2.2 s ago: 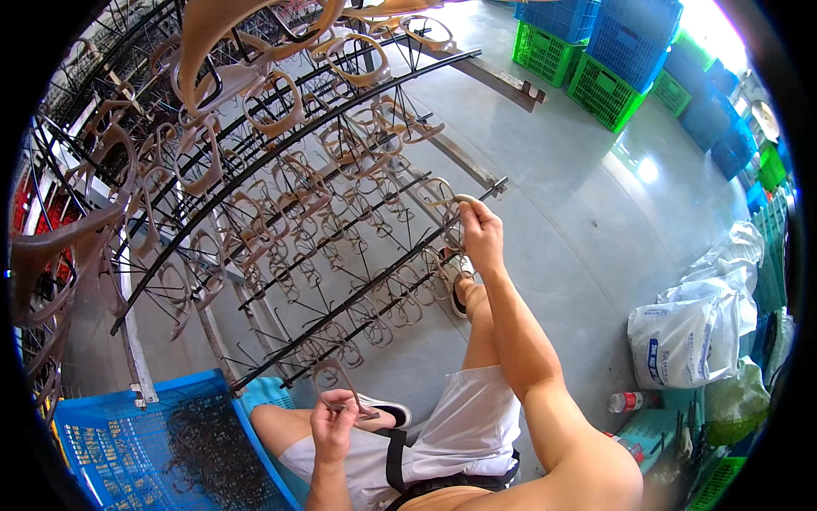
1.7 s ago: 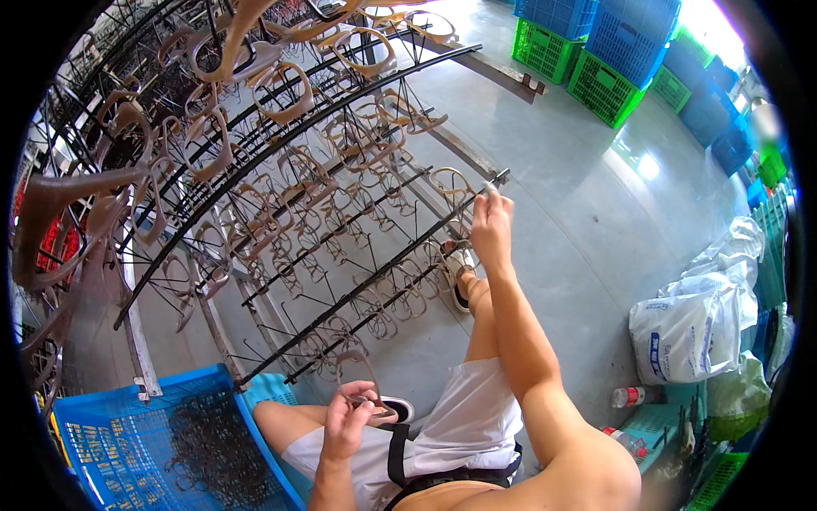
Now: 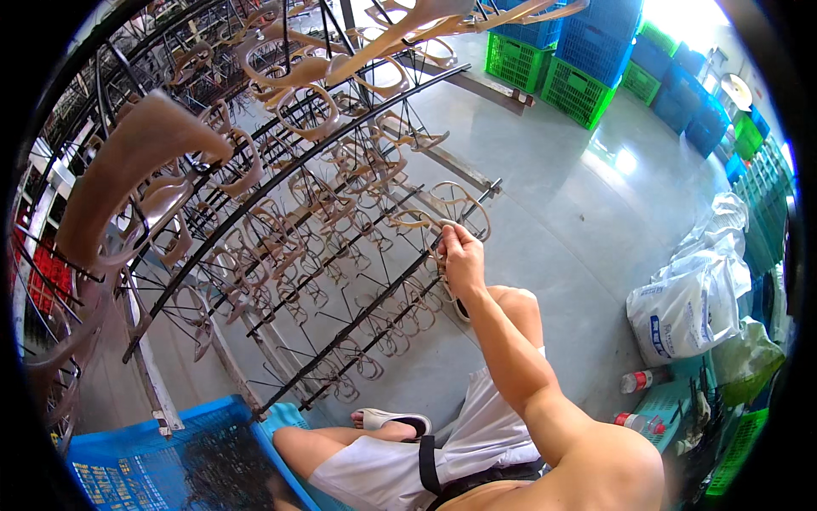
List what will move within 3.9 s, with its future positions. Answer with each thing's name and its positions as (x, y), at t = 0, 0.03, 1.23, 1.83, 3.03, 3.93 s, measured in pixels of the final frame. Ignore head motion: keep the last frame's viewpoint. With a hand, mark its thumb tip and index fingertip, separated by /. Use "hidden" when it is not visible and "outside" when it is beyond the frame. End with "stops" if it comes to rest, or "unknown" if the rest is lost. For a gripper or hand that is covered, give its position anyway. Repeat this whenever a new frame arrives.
brown eyeglass frame: hidden hidden hidden (305, 474) (410, 262) (395, 261)
brown eyeglass frame: hidden hidden hidden (325, 485) (369, 454) (350, 459)
brown eyeglass frame: hidden hidden hidden (310, 454) hidden (411, 398)
left hand: (263, 460)/(262, 468) (263, 461)/(262, 469) (250, 492)/(249, 490) (283, 490)/(274, 485) (390, 468)/(386, 464) (344, 465)/(338, 460)
right hand: (445, 227)/(436, 226) (444, 227)/(435, 226) (442, 228)/(436, 223) (333, 435)/(317, 414) (422, 263)/(417, 271) (414, 266)/(405, 278)

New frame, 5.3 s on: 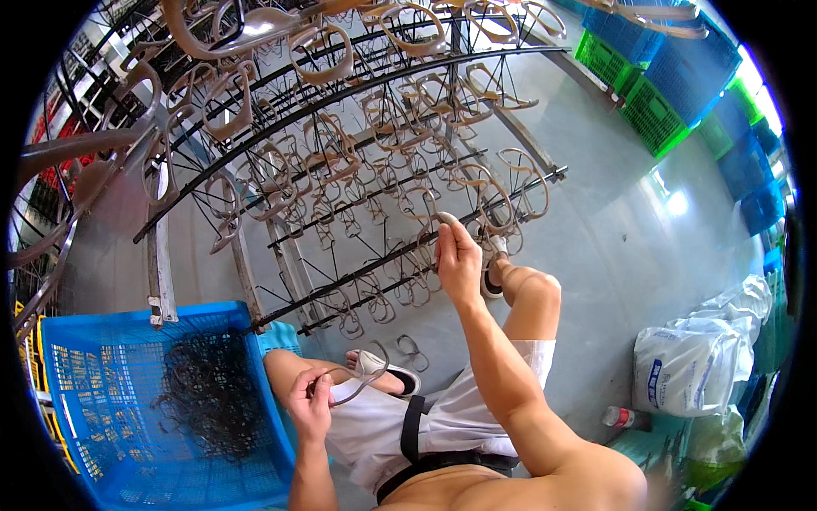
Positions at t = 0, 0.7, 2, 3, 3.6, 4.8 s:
brown eyeglass frame: (357, 376) (359, 374) (400, 232) (406, 233) (415, 237) (415, 237)
brown eyeglass frame: hidden hidden hidden hidden (270, 415) (263, 390)
left hand: (325, 378)/(327, 372) (337, 364)/(337, 358) (234, 384)/(226, 388) (228, 398)/(238, 394) (248, 422)/(247, 417) (270, 416)/(252, 406)
right hand: (442, 229)/(438, 220) (430, 284)/(448, 248) (416, 240)/(405, 240) (408, 243)/(405, 233) (257, 367)/(269, 387) (264, 405)/(269, 406)

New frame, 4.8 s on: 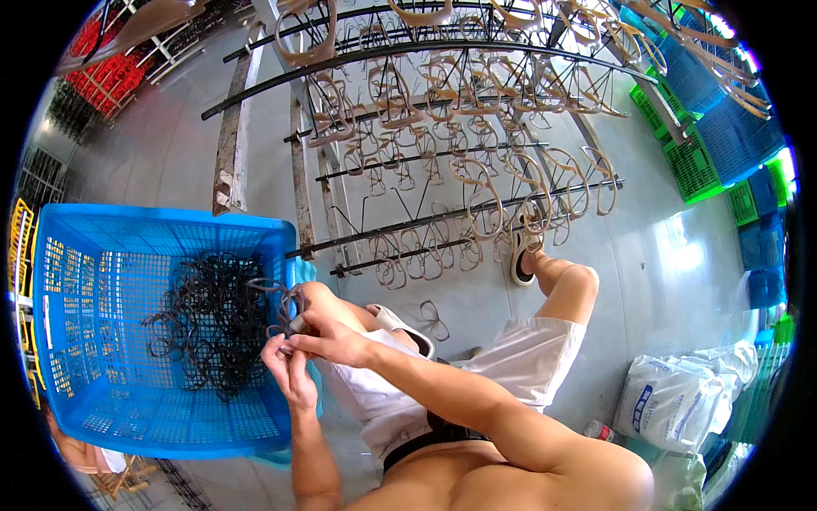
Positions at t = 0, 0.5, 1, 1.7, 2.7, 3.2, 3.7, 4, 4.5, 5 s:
brown eyeglass frame: (294, 319) (305, 321) (430, 280) (430, 208) (418, 205) (407, 203) (422, 203) (419, 208) (426, 206) (430, 212)
brown eyeglass frame: hidden hidden hidden hidden hidden hidden (253, 332) (285, 319) (312, 310) (386, 257)
gray-brown eyeglass frame: (271, 301) (275, 302) (214, 316) hidden hidden hidden hidden hidden hidden hidden
left hand: (293, 350)/(276, 335) (299, 352)/(280, 330) (200, 346)/(207, 339) (267, 353)/(253, 338) (262, 343)/(257, 337) (265, 343)/(261, 339) (242, 344)/(248, 339) (262, 337)/(272, 329) (286, 333)/(296, 327) (250, 287)/(259, 283)
right hand: (292, 336)/(295, 338) (320, 356)/(313, 342) (452, 282)/(444, 269) (450, 221)/(440, 235) (434, 220)/(434, 205) (424, 223)/(419, 210) (440, 215)/(439, 203) (428, 226)/(438, 206) (434, 229)/(441, 211) (395, 261)/(389, 258)

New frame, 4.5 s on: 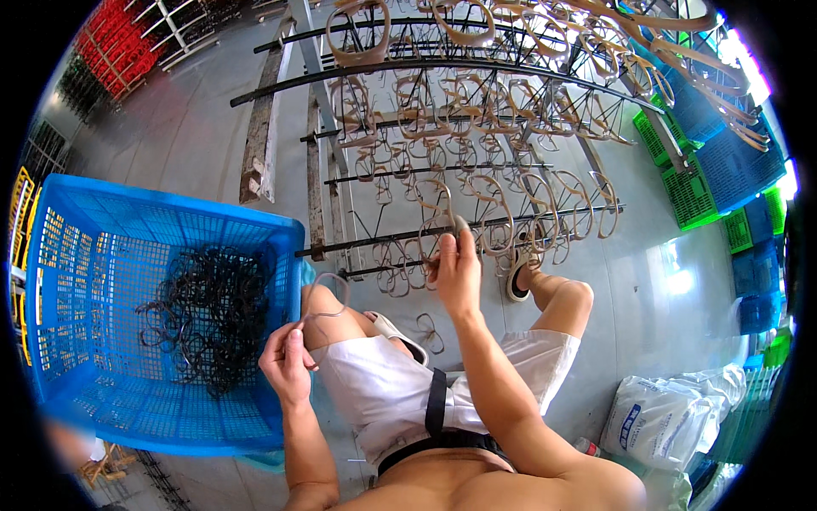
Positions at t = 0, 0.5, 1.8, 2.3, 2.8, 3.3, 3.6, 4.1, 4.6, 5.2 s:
brown eyeglass frame: (319, 310) (398, 263) (364, 227) (368, 226) (370, 227) (378, 234) hidden hidden hidden hidden
brown eyeglass frame: hidden hidden hidden (240, 312) (261, 335) (287, 327) (347, 320) (526, 292) (599, 243) (601, 187)
brown eyeglass frame: hidden hidden hidden (232, 303) (241, 314) (255, 339) (301, 320) (482, 316) (555, 246) (537, 274)
left hand: (292, 331)/(301, 326) (255, 283)/(263, 280) (261, 317)/(260, 318) (241, 311)/(239, 306) (246, 320)/(242, 305) (297, 347)/(279, 310) (346, 344)/(344, 329) (482, 330)/(484, 304) (540, 255)/(542, 262) (520, 277)/(514, 276)
right hand: (444, 240)/(450, 222) (407, 267)/(401, 263) (376, 247)/(382, 223) (378, 246)/(385, 222) (381, 241)/(393, 216) (387, 260)/(386, 256) (401, 324)/(410, 308) (535, 299)/(540, 283) (598, 253)/(605, 242) (612, 199)/(606, 195)

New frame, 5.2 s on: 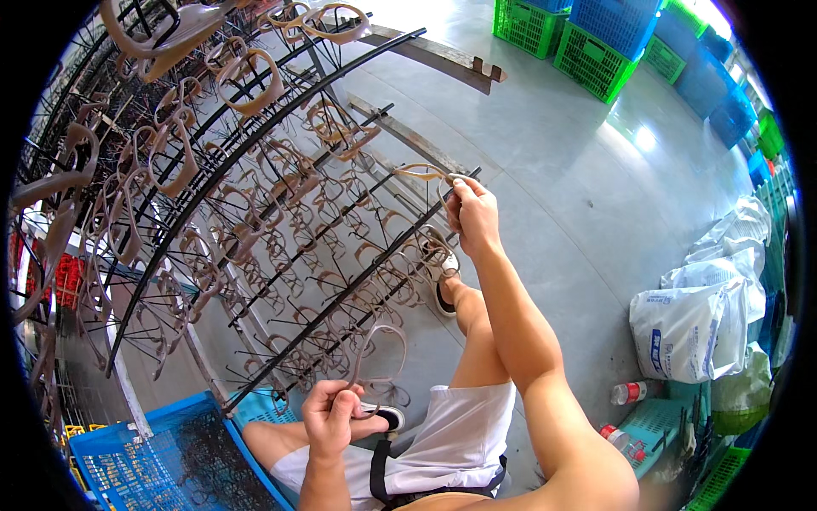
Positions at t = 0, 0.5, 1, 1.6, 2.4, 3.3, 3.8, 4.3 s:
brown eyeglass frame: (431, 181) (432, 185) (417, 203) (426, 198) (423, 205) stops
brown eyeglass frame: (375, 368) (356, 371) (359, 372) (363, 374) (398, 220) (383, 235) (400, 215) (404, 210)
left hand: (344, 394)/(350, 385) (333, 401)/(338, 392) (336, 399)/(342, 393) (334, 396)/(342, 391) (225, 442)/(223, 448) (208, 458)/(206, 458) (208, 480)/(207, 471) (210, 483)/(215, 474)
right hand: (459, 181)/(449, 181) (456, 188)/(444, 187) (439, 207)/(430, 198) (444, 197)/(440, 188) (413, 218)/(406, 217) (396, 236)/(390, 231) (413, 217)/(407, 225) (413, 211)/(413, 205)

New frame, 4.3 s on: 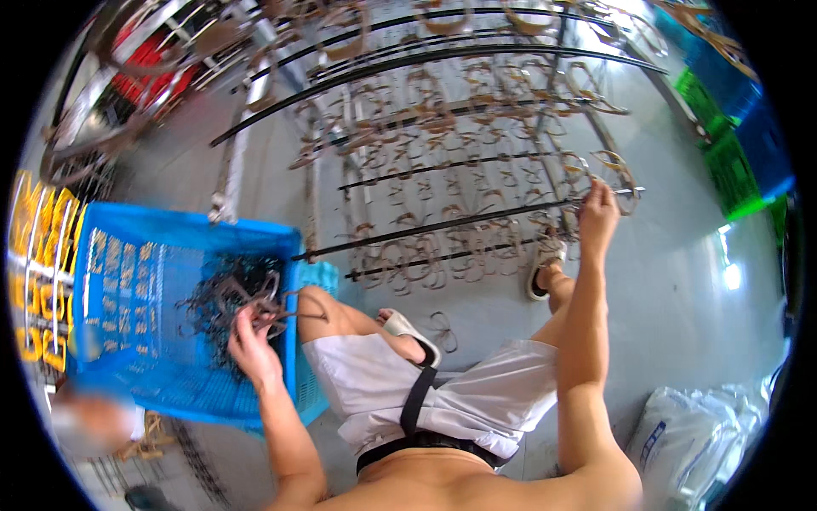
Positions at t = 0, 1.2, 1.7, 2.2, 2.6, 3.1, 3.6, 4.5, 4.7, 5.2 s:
brown eyeglass frame: (266, 312) (532, 186) (531, 187) (516, 194) (531, 193) stops
brown eyeglass frame: (281, 312) (413, 324) (417, 321) (405, 316) (402, 305) (416, 347) (486, 206) (465, 204) (472, 200) (477, 209)
brown eyeglass frame: (253, 309) (399, 323) (403, 326) (391, 327) (387, 318) (394, 355) (368, 305) (367, 299) (371, 290) (392, 280)
brown eyeglass frame: (237, 301) (379, 327) (376, 326) (363, 329) (357, 323) (361, 335) (354, 339) (330, 333) (326, 328) (339, 325)
left hand: (241, 314)/(254, 308) (401, 364)/(395, 355) (397, 366)/(389, 358) (389, 365)/(378, 354) (395, 368)/(384, 358) (371, 398)/(366, 383) (340, 332)/(350, 333) (312, 325)/(325, 295) (309, 320)/(325, 287) (324, 317)/(346, 281)
right hand: (594, 185)/(593, 181) (548, 195)/(540, 189) (541, 199)/(536, 191) (526, 205)/(527, 196) (542, 199)/(541, 192) (425, 315)/(403, 297) (501, 220)/(502, 209) (478, 218)/(480, 207) (488, 212)/(489, 201) (392, 313)/(397, 282)

